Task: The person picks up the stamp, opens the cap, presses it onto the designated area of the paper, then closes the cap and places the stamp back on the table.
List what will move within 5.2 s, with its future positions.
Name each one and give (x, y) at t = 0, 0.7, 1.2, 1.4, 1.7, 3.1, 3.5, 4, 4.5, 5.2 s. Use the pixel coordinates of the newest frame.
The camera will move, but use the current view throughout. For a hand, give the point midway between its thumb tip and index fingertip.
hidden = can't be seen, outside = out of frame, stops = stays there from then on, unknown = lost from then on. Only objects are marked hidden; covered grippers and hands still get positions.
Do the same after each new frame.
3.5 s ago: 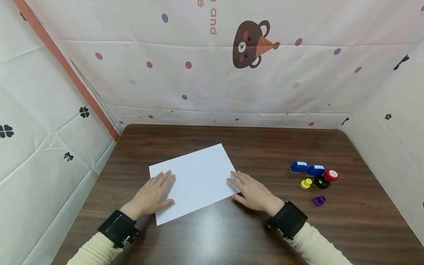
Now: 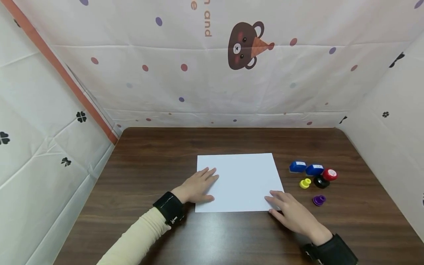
purple stamp: (319, 199) (319, 199) (319, 199) (319, 199) (319, 199) (318, 200) (309, 192) (284, 175) (254, 172) (231, 172)
purple stamp cap: (317, 202) (317, 202) hidden hidden hidden (314, 203) (304, 194) (278, 175) (248, 173) (226, 172)
left hand: (218, 189) (218, 186) (214, 184) (210, 185) (204, 188) (192, 188) (193, 188) (198, 182) (212, 176) (224, 173)
right hand: (270, 207) (271, 204) (291, 198) (302, 197) (316, 198) (320, 204) (311, 195) (287, 178) (256, 175) (233, 173)

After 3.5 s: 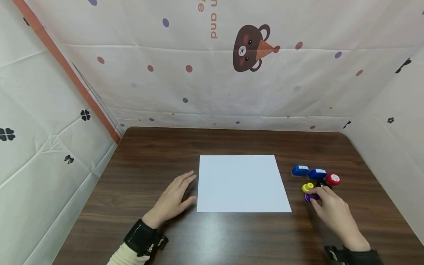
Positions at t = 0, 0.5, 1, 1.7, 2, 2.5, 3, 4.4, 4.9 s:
purple stamp: (312, 197) (287, 178) (257, 175) (234, 174) (231, 174) (231, 176) (236, 173) (221, 162) (211, 161)
purple stamp cap: (307, 198) (281, 178) (251, 176) (228, 174) (226, 175) (225, 176) (218, 174) (196, 174) (196, 174)
left hand: (195, 189) (200, 183) (214, 177) (227, 175) (228, 176) (228, 178) (221, 175) (199, 175) (198, 176)
right hand: (314, 199) (289, 181) (258, 178) (235, 176) (233, 176) (232, 178) (237, 175) (221, 163) (210, 162)

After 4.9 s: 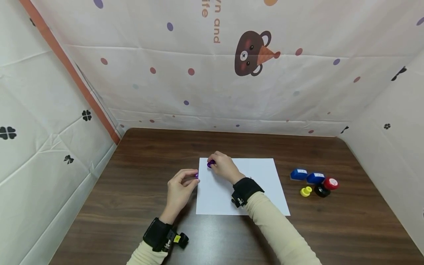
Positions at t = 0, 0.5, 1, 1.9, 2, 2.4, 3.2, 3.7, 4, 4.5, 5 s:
purple stamp: (211, 163) (206, 165) (205, 165) (205, 165) (205, 165) (206, 165) (208, 163) (215, 157) (217, 158) (219, 173) (223, 178)
purple stamp cap: (196, 176) (196, 177) (196, 176) (196, 174) (196, 174) (195, 174) (191, 174) (193, 172) (198, 173) (208, 176) (216, 179)
left hand: (199, 178) (199, 178) (198, 177) (198, 176) (198, 176) (196, 176) (192, 176) (196, 174) (202, 175) (210, 177) (219, 181)
right hand: (210, 164) (206, 164) (206, 162) (206, 162) (206, 162) (206, 163) (208, 163) (213, 159) (217, 159) (219, 174) (222, 180)

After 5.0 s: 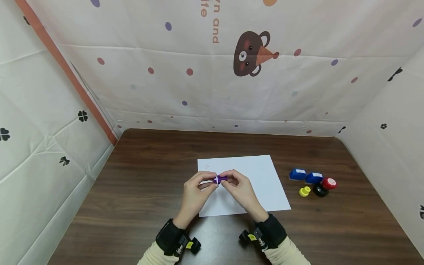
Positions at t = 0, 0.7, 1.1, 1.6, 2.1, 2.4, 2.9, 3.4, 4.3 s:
purple stamp: (222, 179) (224, 182) (224, 182) (224, 183) (223, 185) (222, 186) (216, 183) (191, 167) (170, 152)
purple stamp cap: (215, 180) (218, 183) (218, 184) (218, 185) (217, 186) (216, 187) (213, 184) (189, 168) (170, 155)
left hand: (218, 182) (220, 185) (222, 186) (222, 185) (223, 188) (224, 187) (218, 185) (192, 169) (171, 153)
right hand: (221, 180) (223, 183) (223, 185) (224, 186) (223, 184) (222, 185) (224, 184) (237, 182) (243, 184)

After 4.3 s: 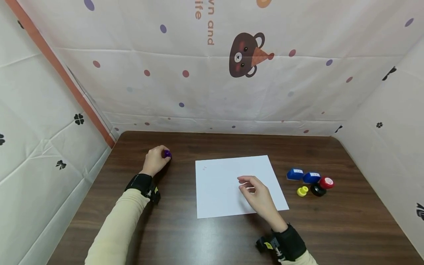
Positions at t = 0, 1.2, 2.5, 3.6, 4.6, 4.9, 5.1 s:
yellow stamp: (303, 191) (303, 191) (303, 191) (301, 191) (295, 184) (285, 180) (281, 177)
yellow stamp cap: (301, 194) (301, 194) hidden (299, 193) (289, 186) (280, 181) (276, 177)
left hand: (168, 155) (162, 154) (186, 180) (191, 186) (192, 186) (194, 185) (195, 184)
right hand: (240, 185) (260, 184) (299, 185) (304, 192) (298, 185) (290, 182) (285, 178)

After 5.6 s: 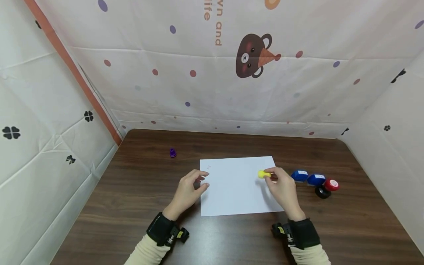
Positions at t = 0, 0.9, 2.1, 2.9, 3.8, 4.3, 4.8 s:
yellow stamp: (265, 174) (239, 174) (236, 175) (236, 171) (226, 165) (222, 164) (221, 164)
yellow stamp cap: (260, 174) (235, 175) (221, 176) (215, 176) (211, 175) stops
left hand: (209, 181) (227, 178) (225, 178) (218, 177) (214, 177) stops
right hand: (268, 176) (242, 174) (238, 176) (238, 172) (226, 166) (223, 164) (222, 164)

